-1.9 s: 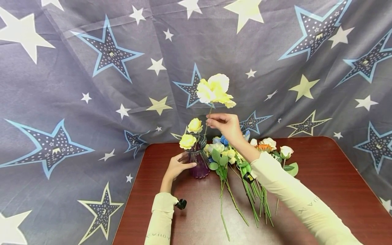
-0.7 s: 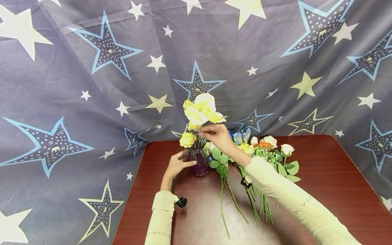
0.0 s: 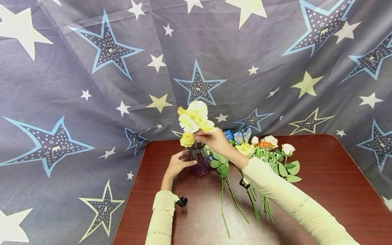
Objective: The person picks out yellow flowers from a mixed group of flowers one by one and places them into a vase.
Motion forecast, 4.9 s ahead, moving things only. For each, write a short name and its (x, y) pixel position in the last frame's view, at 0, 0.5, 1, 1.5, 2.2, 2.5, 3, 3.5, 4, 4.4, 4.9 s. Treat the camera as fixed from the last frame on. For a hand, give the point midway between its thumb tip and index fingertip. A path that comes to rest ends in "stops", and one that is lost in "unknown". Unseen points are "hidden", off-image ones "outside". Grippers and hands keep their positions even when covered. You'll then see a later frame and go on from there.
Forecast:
pale yellow ruffled flower: (195, 118) (190, 126) (188, 129) (184, 133) (176, 138) (175, 140) (175, 139) (182, 147) stops
right hand: (191, 137) (189, 141) (190, 142) (190, 144) (186, 146) (186, 146) (186, 146) (192, 146) (191, 146) (191, 146) (188, 145)

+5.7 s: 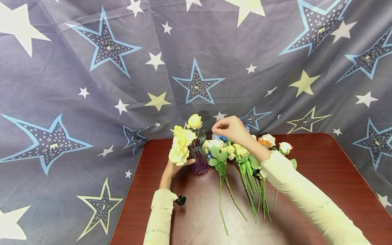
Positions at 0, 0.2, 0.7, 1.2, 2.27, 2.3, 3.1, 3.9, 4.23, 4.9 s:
right hand: (207, 131) (214, 129) (225, 133) (232, 142) (242, 164) (242, 165) (242, 174) (244, 168) (241, 175) (242, 173)

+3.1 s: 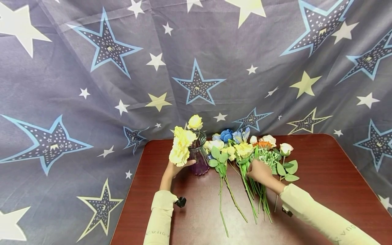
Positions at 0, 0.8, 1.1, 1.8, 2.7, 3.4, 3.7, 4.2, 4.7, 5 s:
yellow iris flower: (244, 150) (244, 150) (244, 150) (243, 150) (243, 146) (246, 139) (244, 136) (243, 134) (241, 131) (236, 127)
right hand: (242, 175) (244, 169) (242, 177) (242, 175) (245, 174) (242, 165) (241, 160) (239, 156) (236, 153) (233, 150)

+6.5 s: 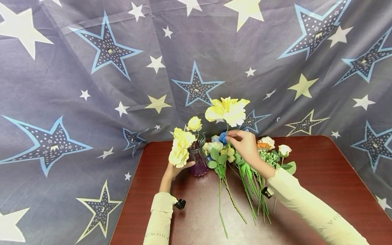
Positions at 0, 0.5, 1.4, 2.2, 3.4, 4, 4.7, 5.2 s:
yellow iris flower: (227, 111) (224, 106) (218, 101) (213, 100) (205, 102) (201, 104) (204, 108) (203, 110)
right hand: (220, 135) (215, 130) (209, 125) (202, 124) (197, 126) (195, 128) (193, 131) (192, 133)

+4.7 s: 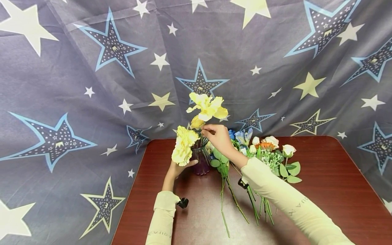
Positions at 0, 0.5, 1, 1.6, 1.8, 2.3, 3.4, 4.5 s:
yellow iris flower: (208, 107) (207, 109) (205, 108) (207, 112) (206, 112) (204, 113) (198, 118) (193, 125)

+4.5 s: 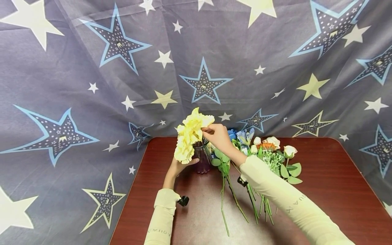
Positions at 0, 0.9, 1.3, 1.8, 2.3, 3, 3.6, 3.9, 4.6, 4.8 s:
right hand: (198, 133) (204, 133) (207, 136) (209, 136) (216, 140) (224, 157) (225, 167) (225, 171) (227, 180) (227, 181)

